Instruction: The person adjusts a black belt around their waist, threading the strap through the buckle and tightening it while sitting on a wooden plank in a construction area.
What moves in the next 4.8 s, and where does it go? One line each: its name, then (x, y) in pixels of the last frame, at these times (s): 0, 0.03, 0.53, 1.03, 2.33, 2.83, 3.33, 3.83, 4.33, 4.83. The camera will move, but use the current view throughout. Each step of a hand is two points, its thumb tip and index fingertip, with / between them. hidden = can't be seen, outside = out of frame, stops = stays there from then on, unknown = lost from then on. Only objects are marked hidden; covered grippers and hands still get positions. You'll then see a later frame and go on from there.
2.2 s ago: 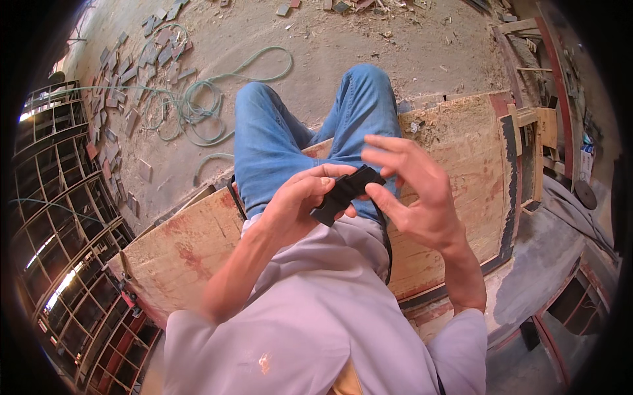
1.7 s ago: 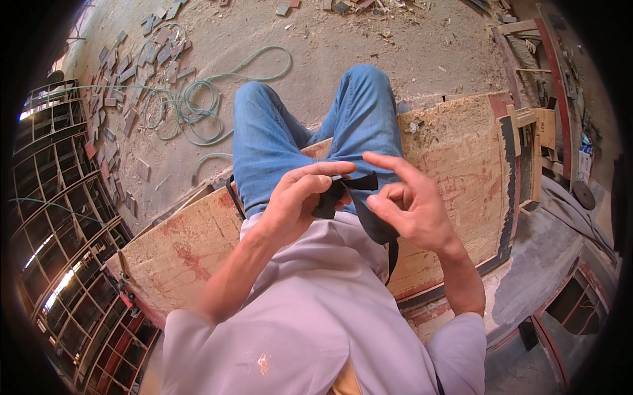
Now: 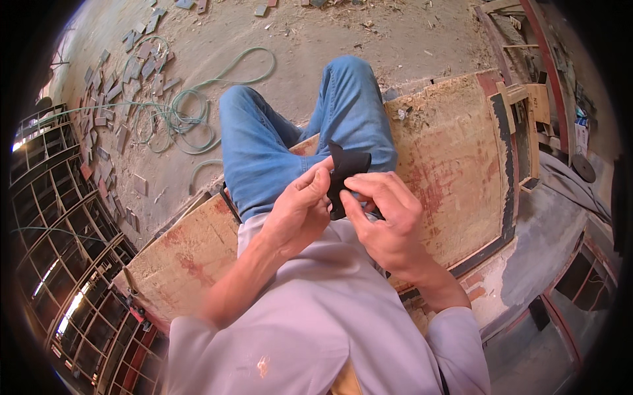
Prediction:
black belt with plastic buckle: (342, 178) (342, 178) (343, 182) (353, 192) (343, 184) (348, 194) (348, 193) (346, 195) (341, 203) (338, 203)
left hand: (322, 167)/(345, 159) (323, 168)/(344, 159) (323, 172)/(340, 168) (336, 181)/(349, 177) (335, 199)/(347, 174) (337, 200)/(350, 182) (333, 189)/(347, 184) (333, 188)/(345, 179) (337, 185)/(343, 175) (335, 169)/(343, 175)
right hand: (350, 198)/(354, 184) (350, 197)/(353, 184) (353, 199)/(355, 201) (353, 215)/(366, 219) (360, 203)/(366, 190) (356, 223)/(366, 211) (353, 232)/(365, 228) (341, 240)/(352, 233) (333, 237)/(350, 237) (353, 205)/(350, 182)

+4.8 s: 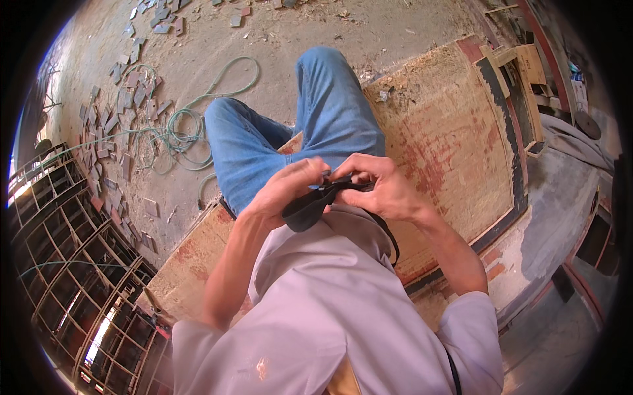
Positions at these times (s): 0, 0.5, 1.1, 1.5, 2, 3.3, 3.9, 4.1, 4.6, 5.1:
black belt with plastic buckle: (324, 196) (342, 193) (336, 200) (348, 205) (350, 226) (345, 207) (339, 202) (338, 206) (344, 196) (371, 172)
left hand: (314, 162)/(328, 167) (323, 191)/(324, 177) (307, 192)/(313, 172) (330, 201)/(327, 173) (342, 239)/(345, 221) (329, 207)/(316, 200) (325, 203)/(309, 194) (321, 205)/(308, 195) (330, 194)/(315, 187) (358, 161)/(346, 149)
right hand: (340, 195)/(333, 172) (339, 206)/(333, 176) (344, 213)/(344, 183) (363, 221)/(366, 211) (371, 222)/(371, 215) (367, 219)/(369, 211) (376, 229)/(381, 226) (378, 229)/(386, 220) (372, 222)/(371, 207) (390, 242)/(391, 232)

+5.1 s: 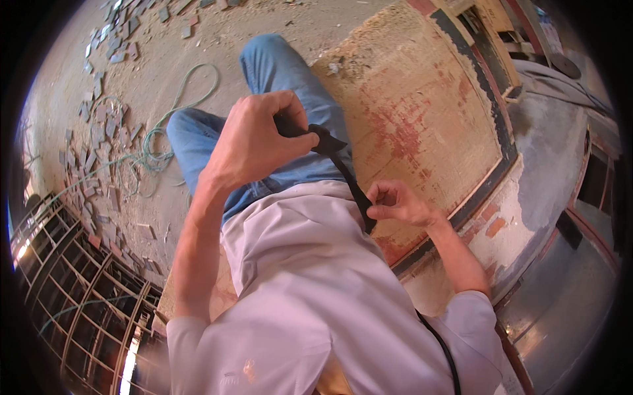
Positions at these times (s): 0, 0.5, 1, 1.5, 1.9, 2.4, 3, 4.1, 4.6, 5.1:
black belt with plastic buckle: (329, 148) (328, 182) (315, 169) (318, 181) (314, 182) (316, 176) (313, 167) (304, 172) (320, 153) (303, 151)
left hand: (306, 139)/(292, 129) (309, 174)/(299, 165) (290, 171)/(280, 157) (276, 172)/(280, 172) (278, 173)/(276, 172) (294, 184)/(290, 171) (284, 171)/(282, 160) (267, 149)/(273, 144) (297, 147)/(303, 131) (276, 136)/(288, 122)
right hand: (370, 217)/(369, 206) (374, 193)/(384, 193) (362, 212)/(358, 195) (363, 207)/(369, 206) (360, 208)/(363, 203) (344, 191)/(348, 187) (342, 205)/(351, 193) (359, 234)/(360, 217) (367, 199)/(363, 201) (347, 180)/(342, 181)

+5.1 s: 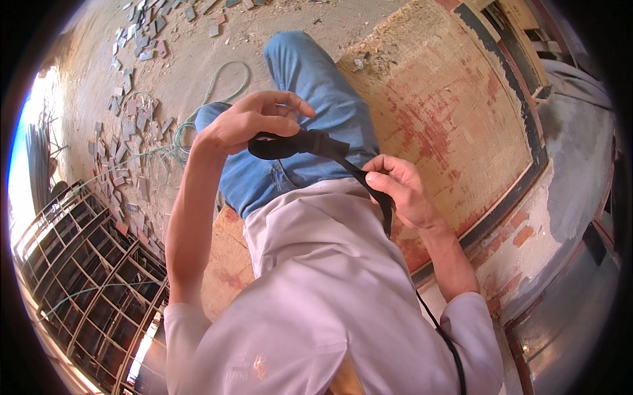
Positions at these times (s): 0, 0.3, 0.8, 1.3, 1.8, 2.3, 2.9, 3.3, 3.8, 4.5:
black belt with plastic buckle: (324, 145) (313, 153) (316, 168) (324, 169) (326, 176) (327, 183) (318, 209) (319, 231) (309, 238) (311, 229)
left hand: (296, 129)/(310, 116) (293, 128)/(306, 119) (291, 152)/(304, 128) (309, 187)/(312, 158) (310, 192)/(318, 163) (308, 199)/(315, 175) (304, 218)/(302, 203) (306, 237)/(301, 230) (298, 239)/(292, 236) (305, 231)/(290, 231)
right hand: (368, 175)/(364, 177) (352, 164)/(353, 170) (346, 160)/(347, 170) (346, 166)/(351, 173) (342, 173)/(348, 174) (341, 177)/(344, 180) (332, 211)/(335, 205) (332, 230)/(340, 223) (317, 253)/(322, 234) (315, 242)/(309, 217)

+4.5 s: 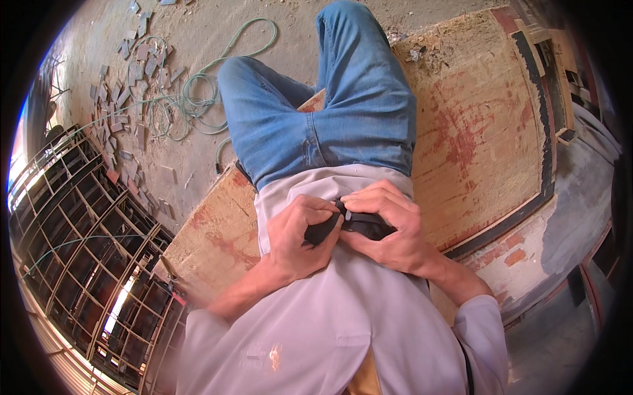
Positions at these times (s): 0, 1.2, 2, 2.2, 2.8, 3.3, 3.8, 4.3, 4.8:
black belt with plastic buckle: (346, 217) (364, 207) (360, 210) (360, 212) (355, 195) (355, 200) (355, 195) (349, 196) (339, 167)
left hand: (336, 217)/(324, 216) (341, 228)/(350, 212) (362, 224)/(370, 186) (367, 225)/(370, 190) (352, 216)/(351, 173) (352, 221)/(355, 181) (355, 216)/(354, 184) (336, 213)/(337, 191) (298, 165)/(312, 160)
right hand: (346, 231)/(350, 206) (364, 230)/(370, 196) (375, 217)/(382, 209) (377, 213)/(385, 207) (409, 193)/(411, 174) (385, 204)/(382, 193) (384, 201)/(380, 188) (400, 177)/(394, 182) (405, 181)/(382, 176)

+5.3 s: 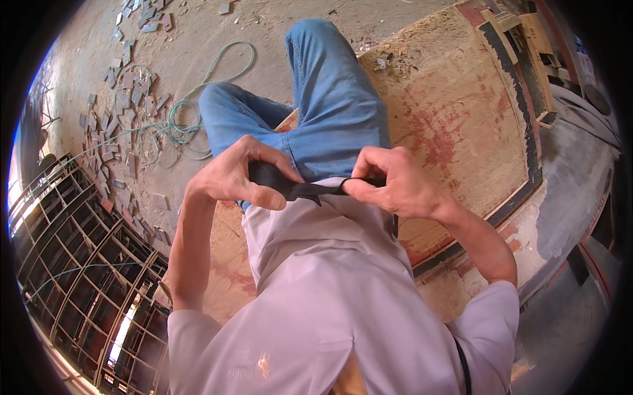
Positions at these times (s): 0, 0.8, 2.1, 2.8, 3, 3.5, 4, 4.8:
black belt with plastic buckle: (309, 191) (319, 199) (348, 168) (330, 154) (332, 164) (340, 173) stops
left hand: (279, 206)/(293, 187) (307, 222)/(308, 172) (324, 171)/(314, 171) (313, 160)/(305, 159) (315, 161)/(311, 162) (299, 176)/(286, 182) (285, 179)/(277, 181) (328, 183)/(327, 161)
right hand: (349, 183)/(362, 184) (369, 205)/(383, 214) (369, 170)/(367, 164) (348, 153)/(348, 139) (336, 183)/(330, 146) (346, 189)/(344, 158) (342, 196)/(343, 164) (346, 184)/(351, 179)

